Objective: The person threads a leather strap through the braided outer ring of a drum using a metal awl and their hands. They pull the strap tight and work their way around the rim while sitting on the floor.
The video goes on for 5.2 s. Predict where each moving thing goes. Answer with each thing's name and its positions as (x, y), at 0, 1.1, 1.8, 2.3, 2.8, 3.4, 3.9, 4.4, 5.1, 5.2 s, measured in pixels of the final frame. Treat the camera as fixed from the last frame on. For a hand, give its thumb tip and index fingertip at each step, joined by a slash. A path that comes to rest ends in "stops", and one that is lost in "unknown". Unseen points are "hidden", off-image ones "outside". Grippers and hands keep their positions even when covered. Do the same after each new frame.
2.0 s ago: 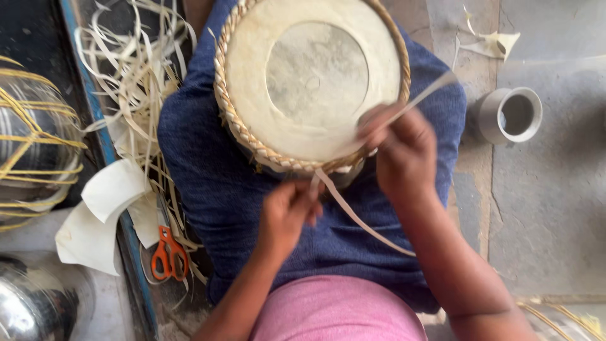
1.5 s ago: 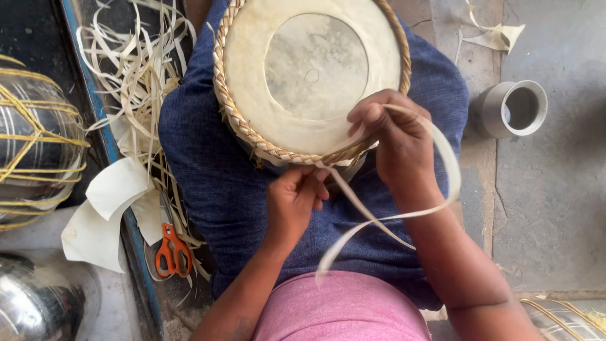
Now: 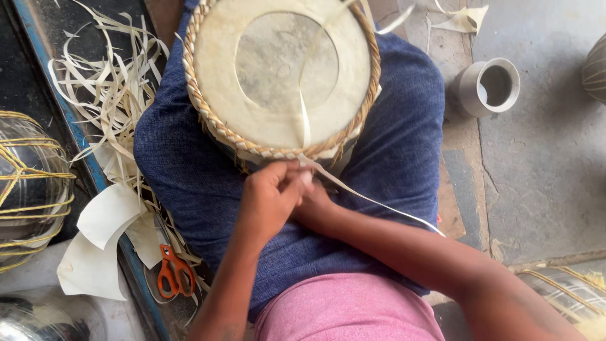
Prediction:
metal awl with wooden handle: hidden (394, 217) (372, 218) (354, 205) (343, 189) (356, 200) (356, 200) (356, 200) (344, 186) (342, 193)
long cream leather strap: (308, 62) (308, 62) (308, 62) (308, 62) outside (401, 151) (259, 96) (361, 7) (306, 20) (270, 16)
left hand: (305, 173)/(304, 165) (341, 170)/(324, 142) (342, 157)/(317, 148) (335, 151)/(316, 150) (331, 77)/(321, 59) (300, 88)/(298, 82) (298, 119)/(302, 123) (383, 176)/(364, 148) (309, 127)/(294, 132) (311, 129)/(297, 135)
right hand: (283, 195)/(282, 188) (406, 235)/(403, 199) (394, 235)/(379, 203) (366, 223)/(360, 180) (350, 230)/(364, 175) (483, 218)/(470, 228) (383, 188)/(373, 193) (394, 184)/(382, 167) (352, 200)/(361, 162) (344, 207)/(346, 174)

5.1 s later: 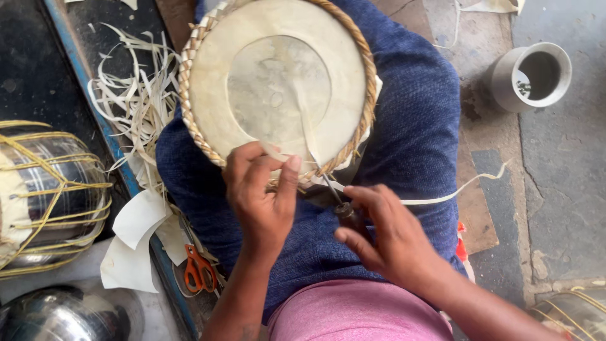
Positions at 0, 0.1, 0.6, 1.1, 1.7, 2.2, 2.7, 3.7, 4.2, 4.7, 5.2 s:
steel drum with cream skin and braided rim: (278, 93) (283, 95) (286, 94) (273, 94) (276, 91) (293, 103) (296, 106) (296, 108) (292, 108) (293, 104) (285, 88)
metal awl with wooden handle: (345, 210) (346, 215) (345, 218) (506, 270) hidden hidden hidden hidden hidden hidden hidden
long cream leather strap: (279, 66) (244, 68) (235, 66) (406, 109) (421, 103) (393, 151) (334, 198) (376, 226) (382, 236) (391, 242) (342, 203)
long cream leather strap: (436, 200) (436, 200) (436, 200) (436, 200) (436, 200) (436, 200) (436, 200) (436, 200) (436, 200) (436, 200) (333, 215)
left hand: (298, 160)/(285, 165) (301, 161)/(288, 167) (307, 162)/(296, 167) (314, 169)/(308, 167) (317, 179)/(315, 173) (317, 188)/(308, 186) (313, 185)/(307, 184) (313, 196)/(319, 178) (313, 193)/(320, 183) (316, 189)/(322, 179) (316, 172)/(318, 166)
right hand: (345, 230)/(354, 192) (340, 234)/(343, 201) (339, 232)/(335, 206) (470, 250)/(463, 225) (518, 184)/(510, 165) (356, 228)/(373, 229) (418, 219)/(423, 199) (345, 198)/(332, 216) (348, 210)/(347, 224) (346, 212)/(349, 218) (339, 210)/(340, 227)

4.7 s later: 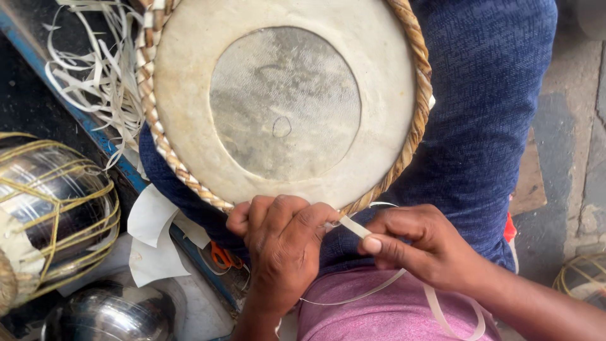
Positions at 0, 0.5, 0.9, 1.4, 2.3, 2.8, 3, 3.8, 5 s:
steel drum with cream skin and braided rim: (284, 97) (269, 92) (301, 111) (266, 125) (257, 108) (253, 123) (251, 121) (244, 141) (254, 247)
metal awl with wooden handle: hidden hidden (524, 210) (543, 183) (388, 189) (375, 184) (368, 184) (347, 223) (346, 282)
long cream leather strap: (428, 284) (362, 232) (575, 117) (292, 12) stops
long cream leather strap: (360, 296) (351, 251) (237, 9) (237, 9) (237, 9) (237, 9) (237, 9) (211, 98) (135, 231)
left hand: (326, 218)/(335, 211) (325, 203)/(328, 201) (325, 167)/(288, 181) (265, 80)/(242, 96) (341, 148)/(265, 95) (326, 141)/(263, 97) (314, 135)/(268, 94) (299, 226)/(294, 214) outside/(249, 287)
right hand: (368, 245)/(371, 246) (363, 279)/(364, 285) outside (537, 220)/(547, 179) (402, 231)/(410, 178) (387, 220)/(391, 167) (398, 219)/(366, 165) (348, 247)/(348, 219) (358, 309)/(350, 290)

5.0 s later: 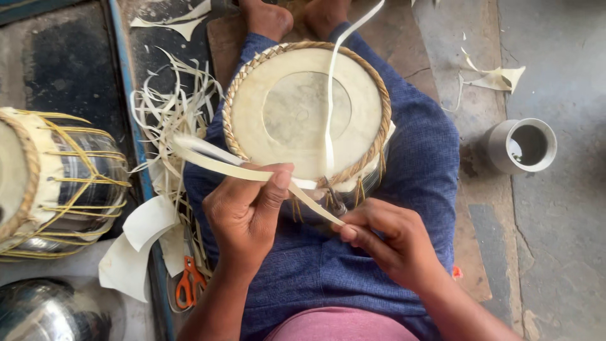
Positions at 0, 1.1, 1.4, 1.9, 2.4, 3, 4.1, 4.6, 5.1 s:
steel drum with cream skin and braided rim: (308, 121) (296, 115) (293, 116) (289, 113) (289, 112) (293, 114) (292, 118) (292, 114) (298, 128)
metal awl with wooden handle: (339, 207) (339, 207) (325, 205) (318, 207) (317, 208) (321, 214) (386, 240) (449, 241) (532, 242)
long cream leather strap: (213, 163) (260, 101) (238, 91) (238, 84) (224, 98) (236, 86) (288, 99) (318, 132) (295, 125)
left hand: (292, 170)/(292, 161) (314, 180)/(310, 175) (305, 168)/(299, 167) (304, 164)/(297, 164) (311, 166)/(302, 168) (313, 159)/(304, 162) (311, 113)/(301, 111) (312, 136)/(303, 124) (320, 148)/(314, 136)
right hand: (340, 227)/(335, 220) (358, 220)/(361, 213) (328, 228)/(340, 202) (326, 231)/(335, 206) (324, 234)/(331, 209) (328, 238)/(329, 223) (387, 263)/(391, 236) (435, 205)/(436, 192) (345, 165)/(352, 153)

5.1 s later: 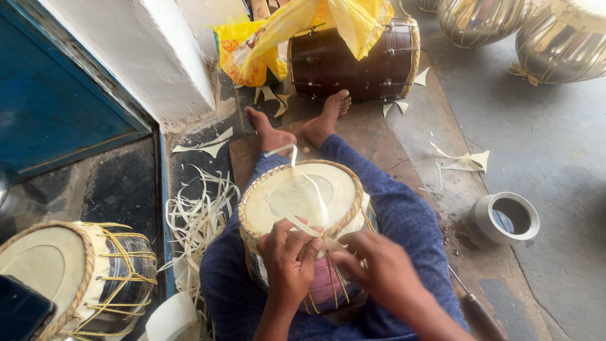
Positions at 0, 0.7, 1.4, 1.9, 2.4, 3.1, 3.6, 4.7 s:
steel drum with cream skin and braided rim: (305, 227) (300, 228) (306, 225) (311, 217) (333, 223) (299, 218) (282, 206) (295, 213)
metal awl with wooden handle: (472, 301) (472, 301) (472, 301) (472, 301) (500, 286) (357, 255) (312, 230) (367, 287)
long cream leather strap: (303, 225) (347, 266) (336, 264) (336, 275) stops
left hand: (323, 242)/(318, 233) (318, 244)/(312, 239) (320, 247)/(319, 241) (301, 244)/(299, 236) (324, 230)/(320, 226) (321, 223)/(307, 220) (318, 226)/(298, 221) (309, 224)/(295, 221)
right hand: (346, 255)/(352, 245) (370, 273)/(379, 257) (348, 287)/(361, 285) (411, 282)/(417, 280) (496, 308)/(508, 298) (374, 292)/(372, 255) (347, 281)/(349, 248) (377, 317)/(371, 283)

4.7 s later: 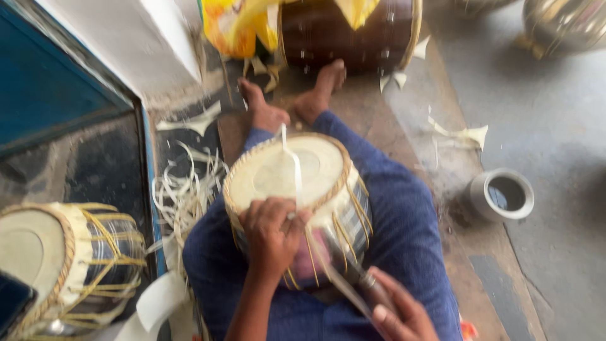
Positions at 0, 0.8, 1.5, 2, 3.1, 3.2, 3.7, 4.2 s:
steel drum with cream skin and braided rim: (295, 201) (297, 195) (296, 200) (292, 189) (296, 196) stops
metal awl with wooden handle: (367, 280) (353, 259) (342, 264) hidden (327, 248) stops
long cream leather strap: (294, 159) (294, 159) (294, 159) (284, 211) (264, 263) (298, 301) (269, 237) (234, 230)
left hand: (310, 213)/(295, 208) (331, 230)/(302, 213) (322, 226)/(306, 226) (316, 234)/(314, 233) (302, 261)/(311, 250) (340, 287)/(339, 246) (346, 279)/(348, 262) (341, 260)/(334, 255)
right hand: (375, 308)/(372, 273) (366, 290)/(362, 256) (345, 292)/(351, 257) (349, 239)/(327, 243) (351, 287)/(341, 287) (352, 285)/(340, 281) (348, 294)/(344, 288) (347, 269)/(353, 272)

